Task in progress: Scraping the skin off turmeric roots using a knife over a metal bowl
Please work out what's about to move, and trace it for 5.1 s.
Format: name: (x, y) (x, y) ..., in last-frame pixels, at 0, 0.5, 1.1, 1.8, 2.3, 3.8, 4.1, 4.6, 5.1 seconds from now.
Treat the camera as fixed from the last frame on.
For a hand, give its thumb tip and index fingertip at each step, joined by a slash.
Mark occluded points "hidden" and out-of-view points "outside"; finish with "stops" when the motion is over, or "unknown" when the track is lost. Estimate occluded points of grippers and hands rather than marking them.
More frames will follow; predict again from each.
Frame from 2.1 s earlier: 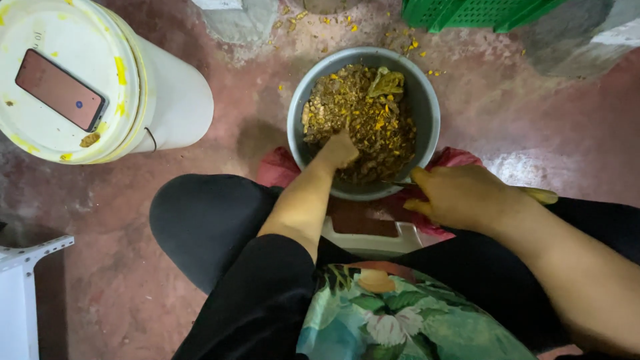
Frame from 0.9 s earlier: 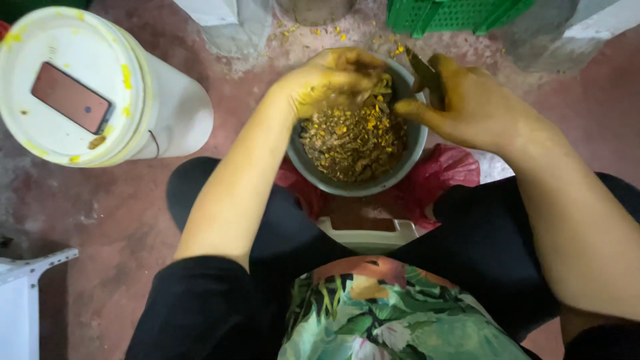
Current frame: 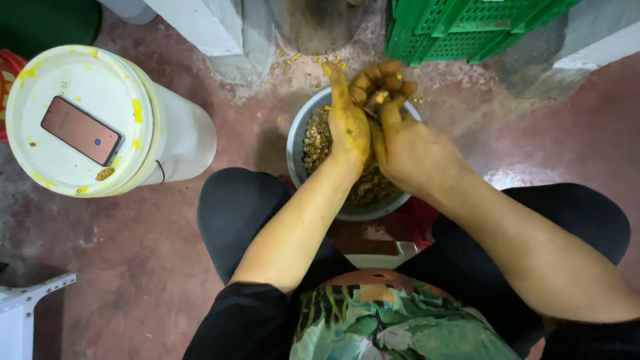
knife with yellow-stained handle: (374, 116) (388, 107) hidden hidden hidden (401, 101) (402, 102) (389, 105) (389, 109)
turmeric root: (377, 100) (365, 107) (367, 106) (371, 105) (380, 103) (382, 105) (378, 106) (364, 113) (363, 111)
left hand: (325, 70)/(396, 69) (310, 78)/(384, 74) (315, 79)/(382, 75) (335, 90)/(387, 58) (350, 106)/(352, 37) (381, 130)/(403, 73) (378, 132)/(399, 71) (353, 88)/(390, 75) (316, 82)/(387, 83)
right hand: (372, 130)/(393, 113) (389, 125)/(398, 100) (380, 149)/(389, 138) (387, 147)/(396, 135) (389, 140)/(400, 126) (401, 118)/(414, 99) (399, 118)/(412, 110) (391, 124)/(403, 102) (381, 137)/(395, 120)

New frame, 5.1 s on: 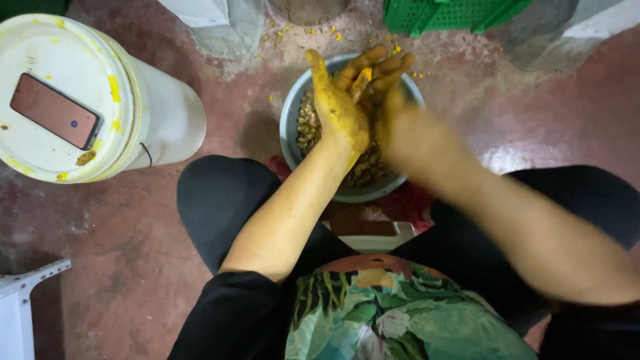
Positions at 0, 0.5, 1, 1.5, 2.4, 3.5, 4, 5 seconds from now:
knife with yellow-stained handle: (388, 83) (387, 87) (380, 107) (391, 88) hidden hidden hidden (421, 101)
turmeric root: (360, 85) (365, 83) (367, 80) (370, 91) (359, 90) (373, 90) (367, 90) (395, 72)
left hand: (308, 52)/(387, 52) (310, 51)/(390, 52) (317, 49)/(396, 52) (315, 54)/(394, 54) (302, 56)/(373, 67) (332, 62)/(406, 67) (309, 54)/(396, 60) (368, 51)/(421, 52)
right hand: (380, 113)/(395, 95) (387, 110)/(396, 104) (380, 121)/(393, 112) (390, 107)/(406, 87) (380, 129)/(391, 111) (390, 123)/(404, 108) (378, 138)/(389, 128) (394, 78)/(408, 100)

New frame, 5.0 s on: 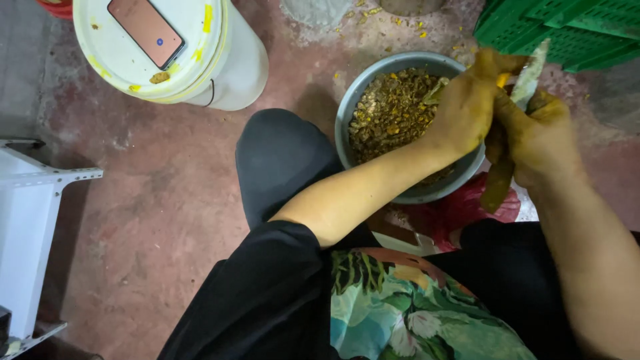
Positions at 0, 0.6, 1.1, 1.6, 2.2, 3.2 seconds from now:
knife with yellow-stained handle: (514, 118) (490, 88) (486, 87) (483, 85) (478, 95) (512, 84)
turmeric root: (502, 80) (467, 84) (461, 80) (458, 82) (464, 82) (468, 81)
left hand: (489, 49)/(535, 67) (428, 40)/(503, 66) (426, 43)/(492, 58) (425, 44)/(486, 57) (431, 42)/(485, 62) (435, 39)/(488, 63)
right hand: (494, 86)/(500, 113) (485, 104)/(503, 91) (466, 122)/(474, 119) (473, 108)/(502, 80) (467, 117)/(482, 104) (499, 95)/(502, 103)

